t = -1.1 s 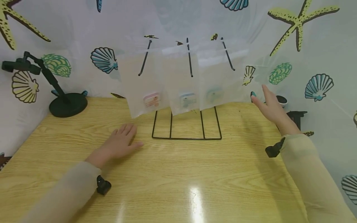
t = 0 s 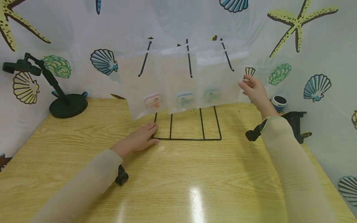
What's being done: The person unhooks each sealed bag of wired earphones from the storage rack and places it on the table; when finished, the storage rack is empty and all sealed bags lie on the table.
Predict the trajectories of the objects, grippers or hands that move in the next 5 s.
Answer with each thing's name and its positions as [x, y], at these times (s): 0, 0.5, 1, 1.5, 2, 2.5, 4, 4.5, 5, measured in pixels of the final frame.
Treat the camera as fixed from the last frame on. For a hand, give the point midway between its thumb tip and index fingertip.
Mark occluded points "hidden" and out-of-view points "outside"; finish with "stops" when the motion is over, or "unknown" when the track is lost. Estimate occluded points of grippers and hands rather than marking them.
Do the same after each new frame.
sealed bag with teal earphones: [221, 77] [221, 79] [223, 79] [223, 79] [224, 80] [226, 82] [236, 101] [249, 116] [259, 120]
right hand: [225, 82] [223, 87] [225, 88] [225, 89] [228, 88] [231, 89] [245, 107] [254, 118] [262, 122]

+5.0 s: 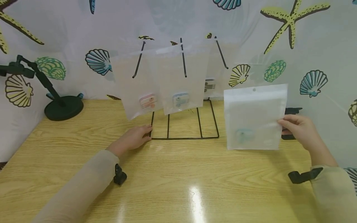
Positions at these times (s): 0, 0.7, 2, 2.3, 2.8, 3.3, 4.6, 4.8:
sealed bag with teal earphones: [254, 118] [255, 118] [244, 119] [244, 119] [246, 119] [246, 119] [238, 118] [238, 118]
right hand: [257, 119] [256, 112] [245, 112] [244, 114] [246, 115] [247, 115] [242, 95] [237, 90]

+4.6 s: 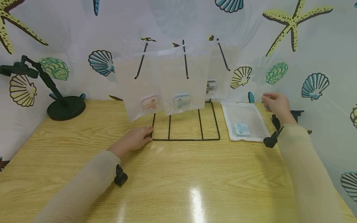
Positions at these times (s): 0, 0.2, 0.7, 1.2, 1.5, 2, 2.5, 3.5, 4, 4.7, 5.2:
sealed bag with black earphones: [221, 72] [221, 72] [221, 72] [221, 72] [221, 72] [220, 74] [219, 74] [221, 77] [224, 81] [227, 88] [230, 94]
right hand: [244, 97] [239, 92] [225, 81] [220, 75] [218, 74] [218, 78] [218, 79] [220, 83] [224, 87] [226, 92] [229, 96]

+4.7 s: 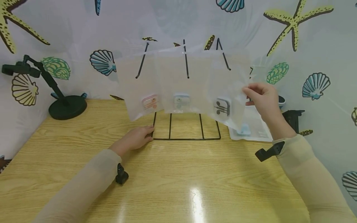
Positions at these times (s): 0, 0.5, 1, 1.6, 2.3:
sealed bag with black earphones: [228, 88] [230, 94] [233, 99] [236, 103] [238, 108]
right hand: [227, 91] [230, 96] [233, 101] [237, 104] [242, 109]

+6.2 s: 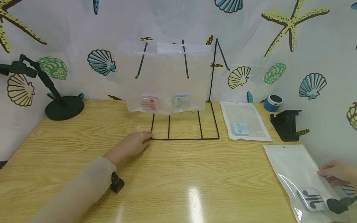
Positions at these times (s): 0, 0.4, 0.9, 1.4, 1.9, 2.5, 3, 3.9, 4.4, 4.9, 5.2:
sealed bag with blue earphones: [189, 81] [189, 81] [189, 81] [189, 81] [189, 81] [189, 81] [189, 81] [189, 81] [189, 82] [189, 84] [190, 88]

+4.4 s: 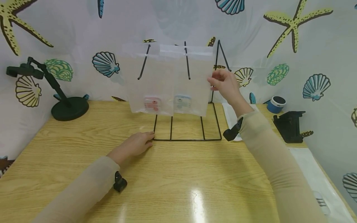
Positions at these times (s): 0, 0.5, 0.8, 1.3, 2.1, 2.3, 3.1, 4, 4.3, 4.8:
sealed bag with blue earphones: [191, 83] [191, 86] [192, 89] [193, 94] [194, 102] [195, 104] [197, 113] [199, 121] [204, 129] [217, 140]
right hand: [196, 81] [196, 85] [197, 87] [198, 91] [199, 96] [200, 97] [202, 104] [208, 113] [212, 119] [224, 126]

